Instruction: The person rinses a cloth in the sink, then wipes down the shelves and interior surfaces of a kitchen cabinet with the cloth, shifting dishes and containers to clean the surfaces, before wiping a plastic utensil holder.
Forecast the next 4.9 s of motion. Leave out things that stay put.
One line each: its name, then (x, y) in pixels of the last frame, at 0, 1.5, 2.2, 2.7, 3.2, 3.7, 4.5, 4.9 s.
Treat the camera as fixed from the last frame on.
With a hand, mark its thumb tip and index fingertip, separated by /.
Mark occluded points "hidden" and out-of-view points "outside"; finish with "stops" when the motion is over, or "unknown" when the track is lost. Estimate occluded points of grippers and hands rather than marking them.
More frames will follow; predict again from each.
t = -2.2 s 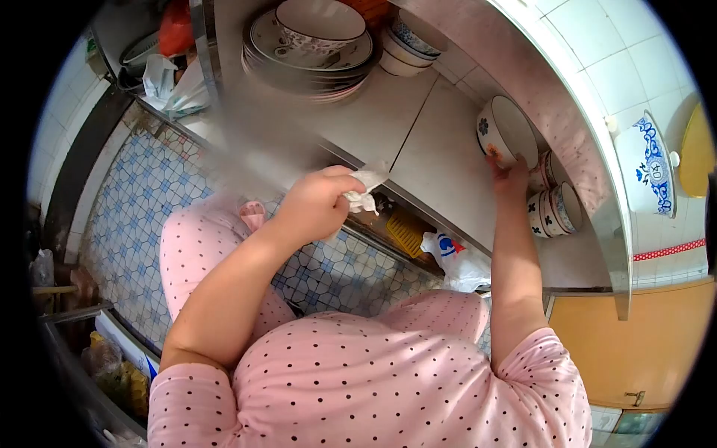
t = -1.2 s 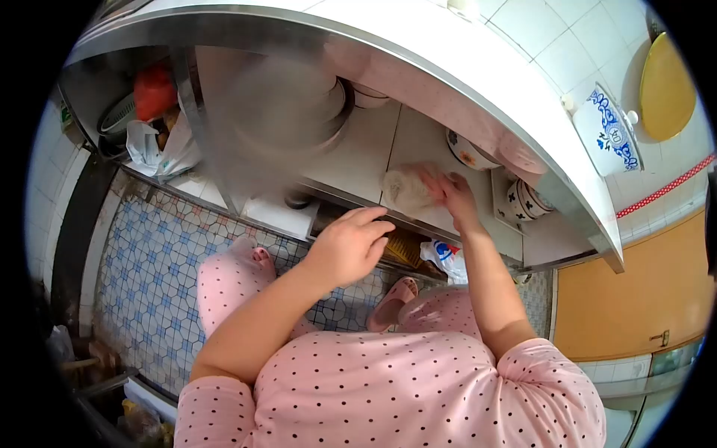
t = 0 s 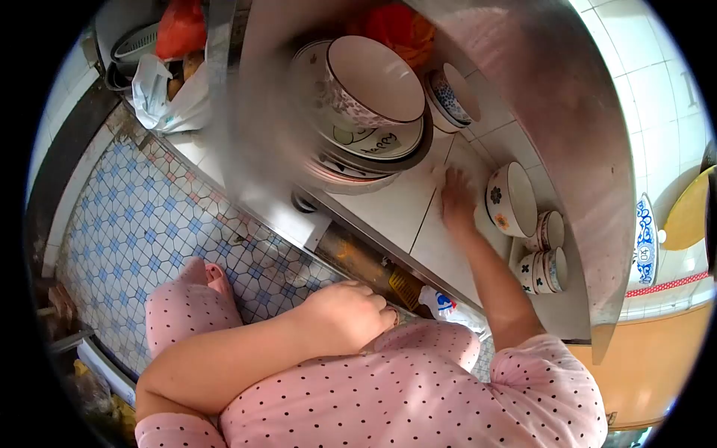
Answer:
white cleaning cloth: (446, 177) hidden (453, 196) (446, 202) (451, 174) (459, 159) (459, 142) (458, 149)
left hand: (372, 328)/(376, 318) (365, 270)/(375, 241) (361, 269)/(377, 238) (371, 261)/(376, 237) (372, 258)/(377, 240) (371, 259)/(379, 235) stops
right hand: (448, 190)/(452, 172) (456, 135)/(465, 129) (436, 207)/(441, 189) (443, 205)/(454, 193) (460, 169)/(463, 165) (459, 168)/(468, 160) (451, 155)/(458, 140) (451, 171)/(449, 150)

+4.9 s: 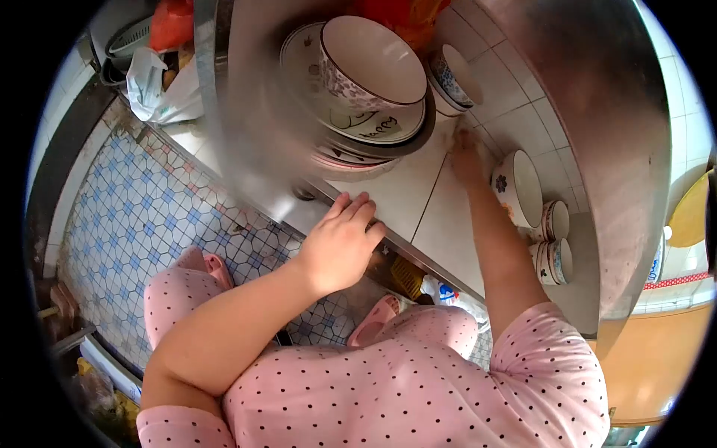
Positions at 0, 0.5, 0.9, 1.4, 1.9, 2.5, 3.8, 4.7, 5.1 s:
white cleaning cloth: (460, 134) (464, 126) (465, 128) (449, 125) (398, 213) (466, 144) (437, 229) (396, 196) (395, 227)
left hand: (368, 251)/(378, 226) (363, 254)/(379, 225) (361, 254)/(377, 224) (361, 258)/(379, 223) (359, 256)/(382, 226) (361, 254)/(378, 223) (362, 256)/(383, 226) (368, 253)/(381, 236) (353, 257)/(360, 254)
right hand: (454, 157)/(451, 135) (453, 142)/(456, 126) (468, 155)/(468, 140) (444, 137)/(447, 120) (409, 249)/(400, 216) (460, 150)/(467, 140) (436, 253)/(440, 225) (398, 205)/(387, 174) (404, 251)/(392, 223)

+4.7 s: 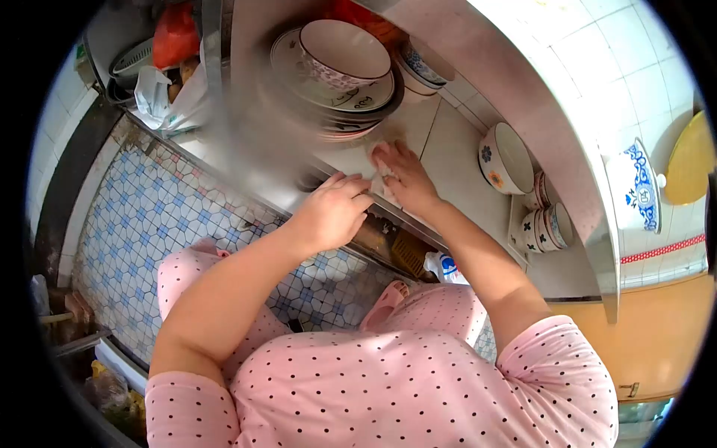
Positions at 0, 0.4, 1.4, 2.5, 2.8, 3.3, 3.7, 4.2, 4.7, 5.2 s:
white cleaning cloth: (384, 170) (384, 195) (435, 141) (368, 208) (353, 217) (272, 168) (280, 156) (316, 184) (390, 225) (444, 268)
stack of plates topped with a bowl: (338, 78) (338, 78) (338, 78) (338, 78) (338, 78) (340, 101) (337, 99) (394, 140) (462, 190) (497, 222)
left hand: (359, 216)/(369, 199) (344, 217)/(350, 214) (362, 207)/(374, 197) (368, 210)/(360, 206) (367, 207)/(365, 200) (257, 123)/(262, 123) (264, 92)/(269, 91) (322, 139)/(317, 124) (416, 198)/(402, 169) (467, 261)/(452, 214)
right hand: (387, 178)/(374, 151) (395, 218)/(381, 192) (430, 157)/(438, 140) (380, 224)/(380, 191) (413, 172)/(407, 153) (395, 107)/(380, 105) (398, 102)/(381, 89) (447, 137)/(433, 122) (502, 191)/(494, 175) (536, 221)/(521, 205)

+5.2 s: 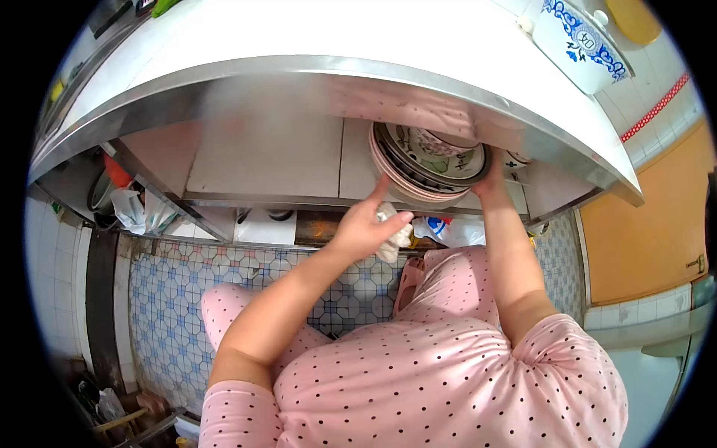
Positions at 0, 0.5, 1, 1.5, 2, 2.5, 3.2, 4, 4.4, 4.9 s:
white cleaning cloth: (392, 233) (423, 241) (344, 209) (276, 190) (274, 179) (261, 162) (260, 144) (259, 146) (261, 147) (256, 168)
stack of plates topped with a bowl: (432, 160) (447, 158) (434, 138) stops
stack of small bowls with blue pattern: (283, 92) (283, 92) (283, 92) (283, 92) (264, 86) (275, 80) (290, 90) (335, 85) (344, 86) (329, 77)
left hand: (407, 216)/(381, 177) (437, 229)/(408, 187) (333, 179)/(336, 172) (281, 203)/(273, 178) (280, 194)/(275, 174) (260, 177)/(258, 159) (260, 151)/(252, 133) (261, 155)/(254, 141) (262, 159)/(254, 139) (236, 154)/(234, 138)
right hand: (491, 136)/(468, 129) (500, 133)/(478, 129) (512, 179)/(514, 165) (297, 92)/(312, 95) (290, 53)/(284, 65) (301, 51)/(292, 65) (321, 59)/(313, 69) (347, 54)/(342, 58) (351, 52)/(348, 54) (260, 155)/(258, 143)

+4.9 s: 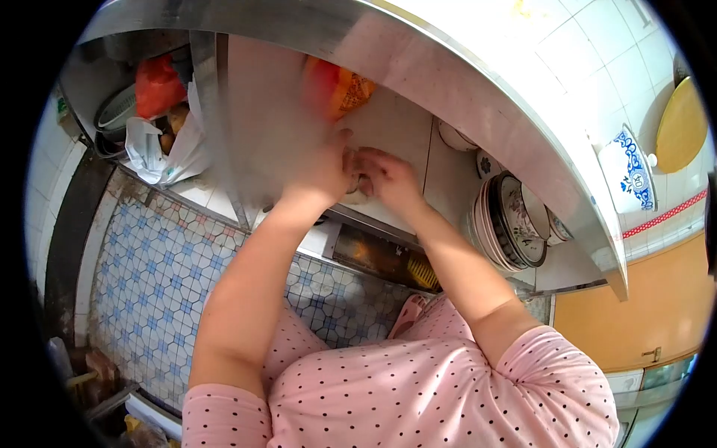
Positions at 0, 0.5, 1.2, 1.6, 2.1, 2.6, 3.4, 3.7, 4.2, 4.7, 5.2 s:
white cleaning cloth: (356, 179) (398, 119) (355, 143) (317, 166) (393, 111) (264, 157) (267, 156) (262, 152) (339, 96) (385, 96) (411, 133)
red and orange plastic pouch: (338, 87) (338, 87) (338, 87) (338, 87) (338, 87) (338, 87) (338, 87) (338, 87) (331, 69) (363, 67) (400, 80)
left hand: (348, 156)/(348, 137) (336, 214)/(328, 198) (319, 240)/(312, 219) (315, 241)/(310, 220) (306, 253)/(302, 232) (317, 277)/(315, 255) (319, 292)/(321, 270) (313, 274)/(310, 256) (293, 210)/(287, 201) (296, 201)/(288, 196) (309, 204)/(302, 197)
right hand: (364, 167)/(360, 151) (398, 124)/(402, 115) (362, 102)/(368, 95) (317, 187)/(303, 168) (384, 124)/(390, 112) (276, 172)/(254, 147) (275, 182)/(281, 141) (254, 161)/(265, 130) (322, 101)/(357, 78) (367, 64)/(372, 58) (420, 120)/(425, 114)

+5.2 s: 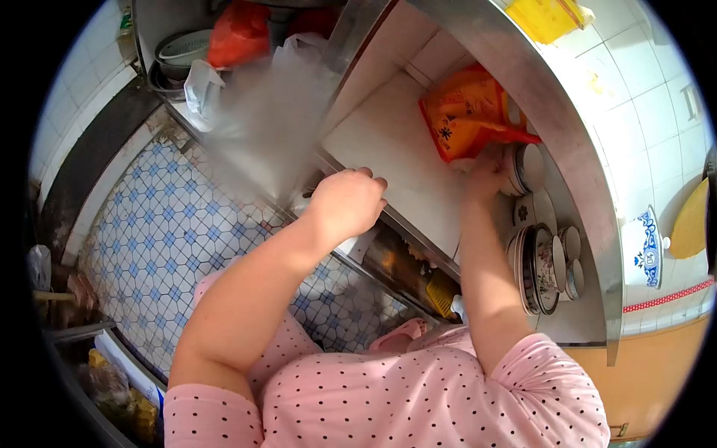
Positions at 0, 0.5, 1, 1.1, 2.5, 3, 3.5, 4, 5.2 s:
white cleaning cloth: (468, 166) (449, 140) (440, 143) (427, 119) (335, 143) (335, 142) (336, 141) (336, 140) hidden
left hand: (377, 203)/(371, 194) (380, 203)/(373, 193) (373, 211)/(368, 200) (372, 211)/(367, 200) (385, 253)/(376, 241) (367, 244)/(371, 238) (363, 246)/(368, 238) (376, 276)/(374, 262) (358, 279)/(359, 265)
right hand: (481, 156)/(485, 152) (445, 147)/(440, 126) (442, 122)/(444, 117) (433, 120)/(440, 109) (338, 179)/(331, 150) (392, 94)/(395, 81) (402, 90)/(405, 81) (336, 158)/(341, 127) (464, 3)/outside

